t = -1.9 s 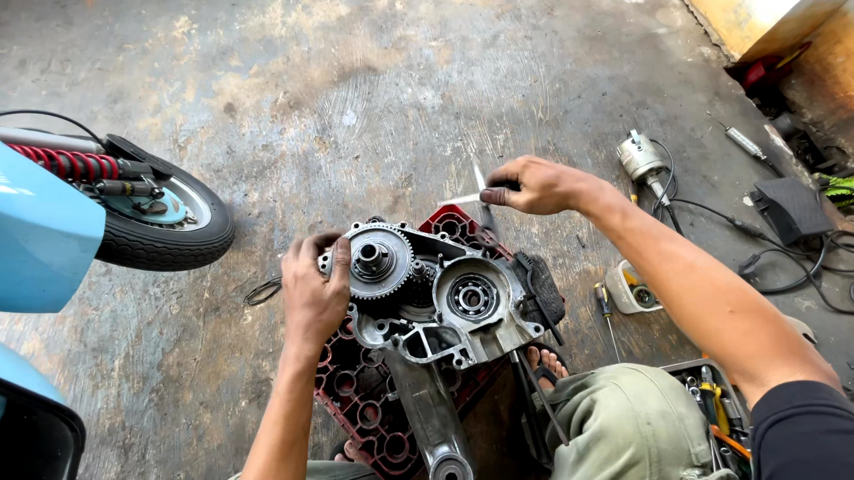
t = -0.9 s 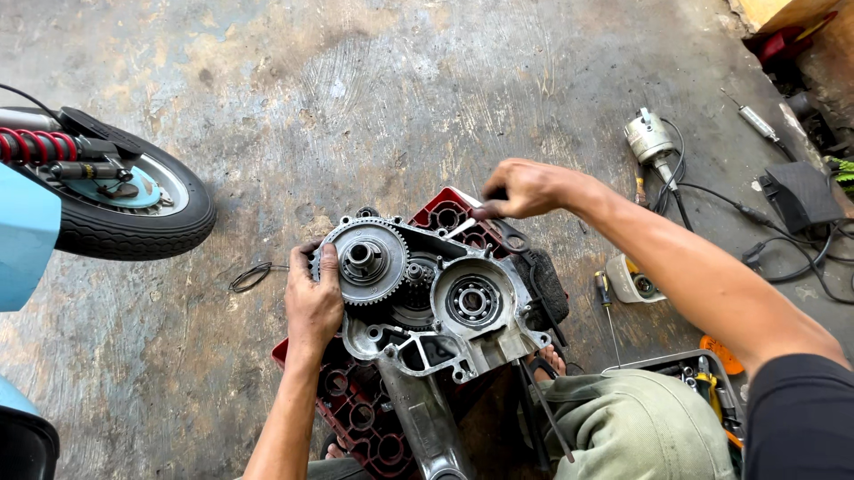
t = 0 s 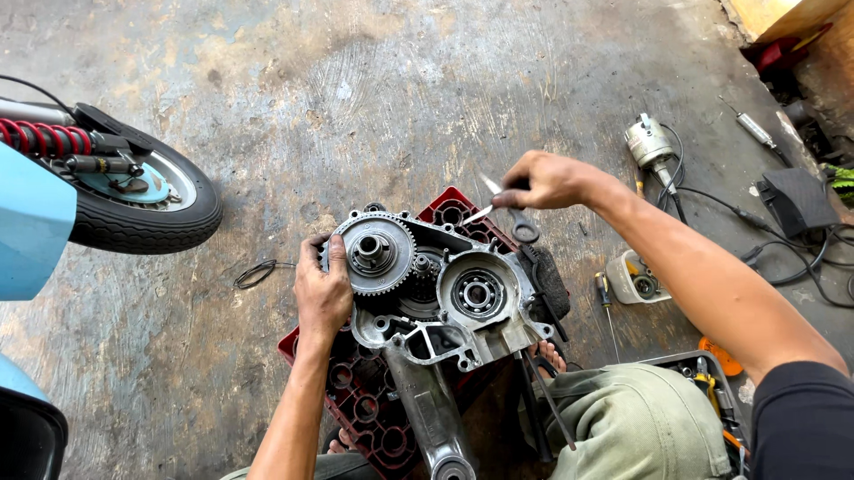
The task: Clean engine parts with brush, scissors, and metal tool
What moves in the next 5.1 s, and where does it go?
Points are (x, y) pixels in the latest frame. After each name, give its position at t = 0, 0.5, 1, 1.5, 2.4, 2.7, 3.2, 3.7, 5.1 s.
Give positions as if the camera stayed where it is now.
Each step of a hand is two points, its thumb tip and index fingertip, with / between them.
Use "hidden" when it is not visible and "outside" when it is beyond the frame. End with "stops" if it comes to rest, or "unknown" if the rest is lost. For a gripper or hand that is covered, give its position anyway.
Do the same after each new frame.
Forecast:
black-handled scissors: (507, 207) (490, 210) (492, 208) (491, 213) (516, 217) (524, 216) (528, 214) (509, 220) (493, 219)
right hand: (492, 202)/(523, 214) (478, 212)/(510, 218) (482, 212)/(515, 219) (478, 213)/(513, 218) (503, 219)/(536, 223) (508, 217)/(542, 221) (514, 215)/(545, 222) (502, 223)/(528, 228) (479, 217)/(511, 219)

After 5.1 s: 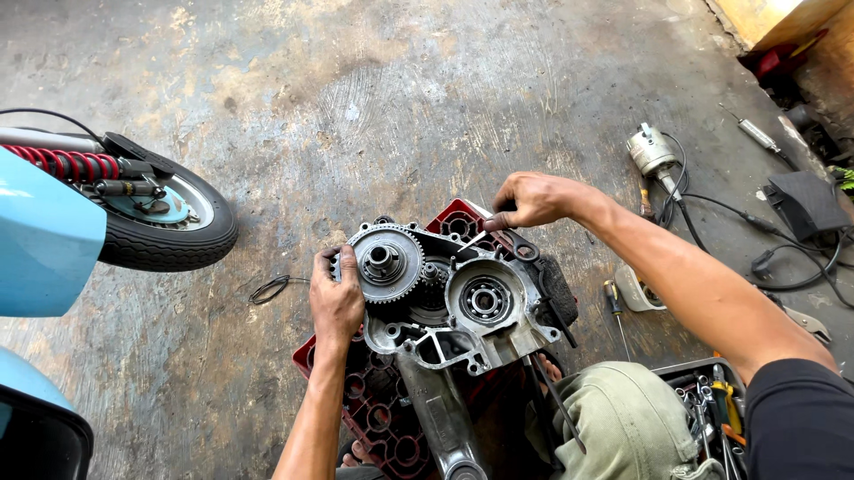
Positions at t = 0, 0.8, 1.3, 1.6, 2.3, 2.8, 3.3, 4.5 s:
black-handled scissors: (498, 228) (462, 209) (456, 210) (453, 207) (449, 207) (446, 206) (450, 209) (437, 204)
right hand: (484, 227)/(515, 228) (450, 211)/(482, 211) (440, 210)/(472, 216) (439, 208)/(471, 215) (434, 208)/(464, 216) (437, 206)/(465, 209) (436, 210)/(466, 211) (428, 212)/(443, 213)

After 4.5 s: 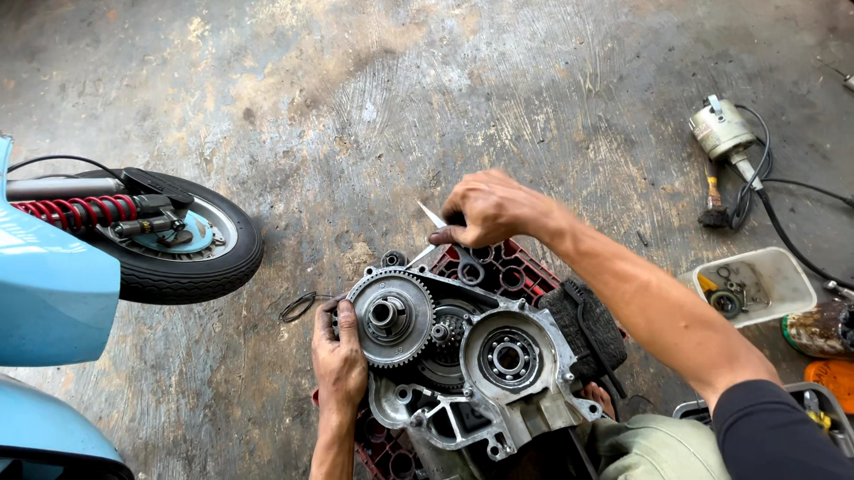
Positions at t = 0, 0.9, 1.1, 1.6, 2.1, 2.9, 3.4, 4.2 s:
right hand: (438, 247)/(458, 244) (435, 247)/(479, 235) (439, 245)/(479, 238) (440, 248)/(478, 242) (437, 242)/(476, 235) (440, 243)/(484, 234) (438, 243)/(477, 235) (430, 239)/(467, 229)

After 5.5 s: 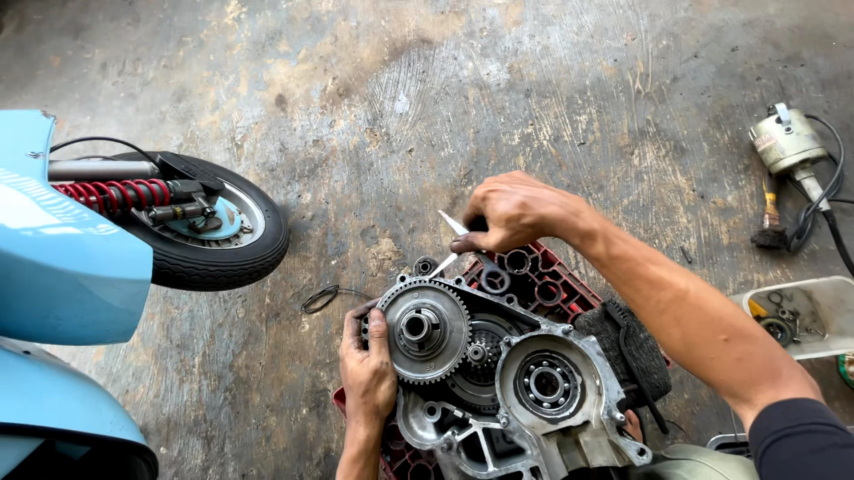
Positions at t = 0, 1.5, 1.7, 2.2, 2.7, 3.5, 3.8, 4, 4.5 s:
black-handled scissors: (471, 243) (636, 337) (662, 373) stops
dark grey sponge pad: (626, 353) (626, 353) (626, 353) (633, 350) (671, 334) (504, 300) (482, 279) (509, 294) (478, 269)
engine crankcase half with gears: (494, 381) (481, 370) (479, 367) (482, 366) (484, 364) (497, 380) stops
right hand: (454, 253)/(466, 245) (639, 362)/(648, 337) (655, 325)/(658, 318) (649, 343)/(660, 322) (671, 331)/(692, 305) (506, 315)/(508, 295) (467, 292)/(478, 285) (487, 283)/(492, 285) (461, 283)/(466, 279)

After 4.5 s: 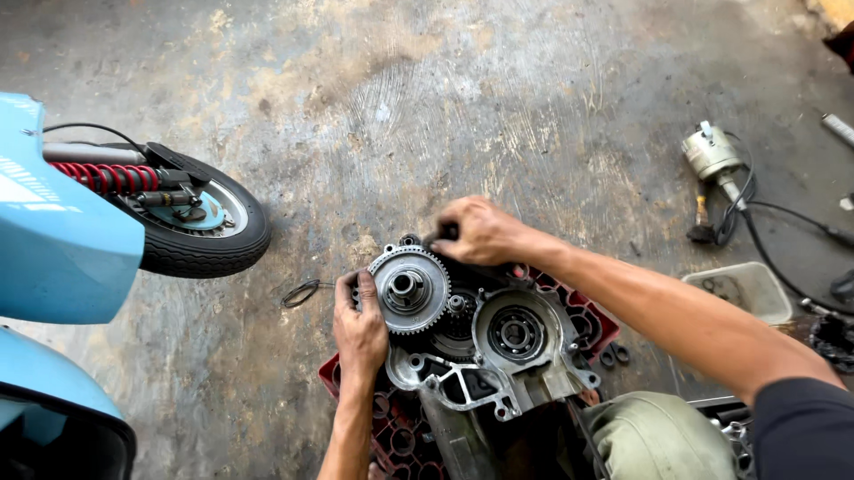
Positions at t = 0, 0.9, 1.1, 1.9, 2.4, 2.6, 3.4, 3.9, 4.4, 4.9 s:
dark grey sponge pad: (454, 240) (406, 233) (405, 236) (392, 244) (458, 217) (469, 239) (427, 231) (410, 245) (380, 259) (345, 237)
left hand: (362, 277)/(370, 278) (358, 283)/(372, 285) (350, 284)/(368, 286) (330, 292)/(347, 290) (332, 296)/(364, 299) (336, 295)/(363, 302) (345, 288)/(365, 297) (345, 284)/(363, 287) (321, 302)/(357, 288) (277, 307)/(336, 273)
right hand: (438, 251)/(443, 249) (394, 250)/(402, 249) (392, 252)/(395, 246) (376, 255)/(377, 253) (426, 226)/(426, 220) (437, 246)/(436, 239) (406, 245)/(409, 238) (390, 267)/(384, 272) (371, 286)/(369, 288) (335, 264)/(336, 265)

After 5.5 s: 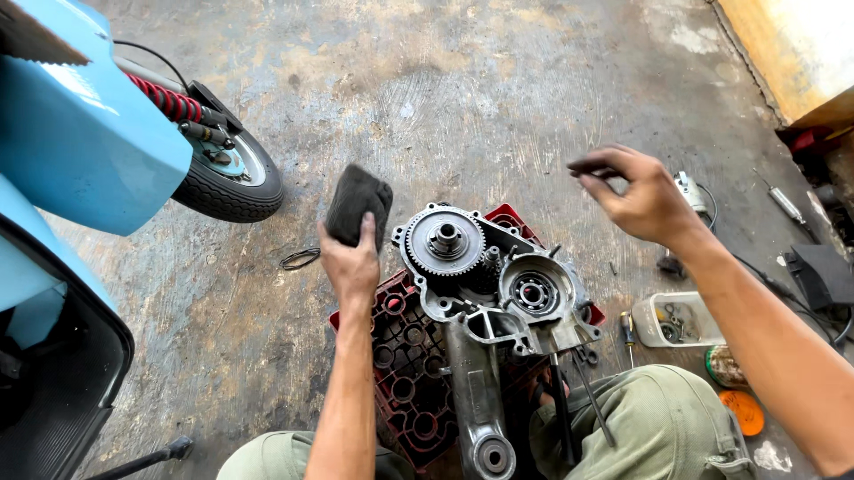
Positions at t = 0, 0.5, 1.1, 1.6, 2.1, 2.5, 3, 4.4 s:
black-handled scissors: (584, 355) (584, 355) (584, 355) (584, 355) (584, 355) (584, 355) (584, 355) (601, 322)
dark grey sponge pad: (359, 207) (387, 230) (376, 234) (404, 279) (397, 253) (419, 299) (333, 255) (387, 234)
left hand: (381, 220)/(357, 216) (371, 248)/(394, 223) (374, 263)/(392, 238) (410, 319)/(421, 283) (390, 281)/(395, 247) (412, 335)/(430, 312) (330, 269)/(307, 251) (384, 248)/(385, 229)
right hand: (580, 181)/(569, 166) (568, 261)/(555, 239) (548, 268)/(538, 250) (549, 269)/(545, 259) (550, 248)/(537, 226) (568, 262)/(544, 230) (583, 300)/(578, 290) (588, 342)/(603, 327)

